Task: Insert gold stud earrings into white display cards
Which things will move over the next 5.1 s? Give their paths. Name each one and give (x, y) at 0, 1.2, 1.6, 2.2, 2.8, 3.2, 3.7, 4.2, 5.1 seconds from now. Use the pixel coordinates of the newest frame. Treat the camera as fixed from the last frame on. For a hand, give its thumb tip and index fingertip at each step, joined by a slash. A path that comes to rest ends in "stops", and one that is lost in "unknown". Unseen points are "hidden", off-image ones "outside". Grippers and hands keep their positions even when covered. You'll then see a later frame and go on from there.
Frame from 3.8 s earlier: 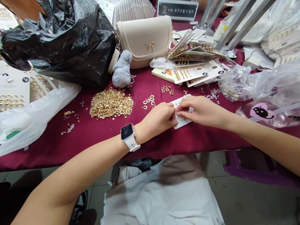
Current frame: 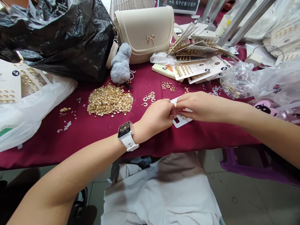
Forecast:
white earring display card: (184, 111) (184, 110) (184, 110) (184, 110) (184, 110) (184, 110) (186, 110) (180, 49) (157, 83)

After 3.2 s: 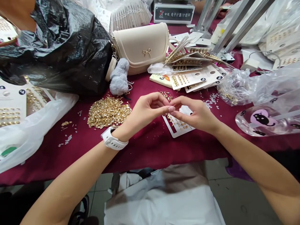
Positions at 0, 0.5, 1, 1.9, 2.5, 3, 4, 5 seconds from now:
white earring display card: (181, 121) (184, 120) (174, 66) (154, 97) (157, 95) (133, 79) (145, 85) (153, 92)
left hand: (184, 110)/(168, 107) (183, 141)/(180, 104) (171, 92)/(159, 82) (183, 127)/(176, 88) (183, 126)/(171, 82) (168, 95)/(141, 58) (173, 105)/(150, 74) (176, 119)/(159, 76)
right hand: (168, 114)/(168, 111) (185, 91)/(185, 99) (224, 71)/(213, 81) (175, 109)/(172, 111) (170, 112)/(171, 113) (167, 107)/(164, 106) (167, 114)/(161, 115) (169, 120)/(169, 117)

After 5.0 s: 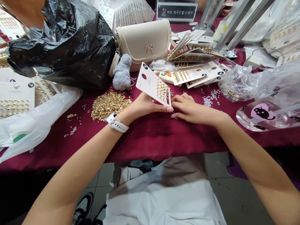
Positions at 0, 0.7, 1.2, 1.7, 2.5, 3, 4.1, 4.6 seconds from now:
white earring display card: (154, 86) (155, 86) (156, 87) (157, 87) (155, 79) (164, 75) (163, 80) (160, 81)
left hand: (176, 111)/(160, 71) (178, 113)/(169, 77) (180, 114)/(174, 86) (178, 114)/(168, 75) (177, 104)/(156, 65) (173, 99)/(157, 74) (166, 97)/(164, 95) (165, 94)/(163, 97)
right hand: (170, 115)/(170, 113) (172, 102)/(172, 99) (170, 103)/(170, 102) (171, 105)/(167, 107) (169, 105)/(162, 93) (172, 96)/(168, 82) (168, 99)/(166, 91) (168, 100)/(165, 93)

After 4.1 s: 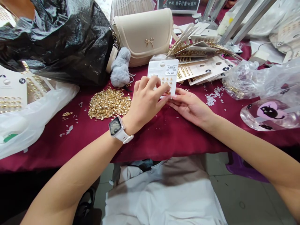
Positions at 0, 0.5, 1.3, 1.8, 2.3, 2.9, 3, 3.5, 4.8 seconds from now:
white earring display card: (164, 76) (161, 76) (161, 75) (162, 74) (162, 75) (161, 74) (161, 74) (161, 73) (170, 98)
left hand: (167, 94)/(165, 92) (166, 91)/(164, 94) (166, 95)/(161, 97) (164, 95)/(162, 96) (164, 90)/(163, 97) (165, 93)/(165, 96) (166, 93)/(166, 95) (166, 93)/(165, 95) (162, 107)/(159, 107)
right hand: (169, 96)/(167, 88) (169, 98)/(166, 90) (169, 97)/(167, 89) (168, 97)/(169, 92) (169, 97)/(169, 91) (169, 96)/(166, 90) (169, 95)/(166, 90) (169, 96)/(166, 89) (174, 98)/(170, 98)

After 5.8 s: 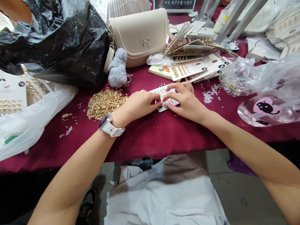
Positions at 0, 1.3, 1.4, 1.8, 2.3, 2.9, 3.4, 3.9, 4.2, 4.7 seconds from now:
right hand: (165, 103)/(162, 102) (186, 96)/(184, 97) (187, 95)/(183, 96) (189, 91)/(185, 93) (192, 89)/(187, 90) (191, 90)/(188, 91) (191, 91)/(185, 92) (193, 90)/(186, 92) (192, 92)/(186, 93) (194, 90)/(187, 92)

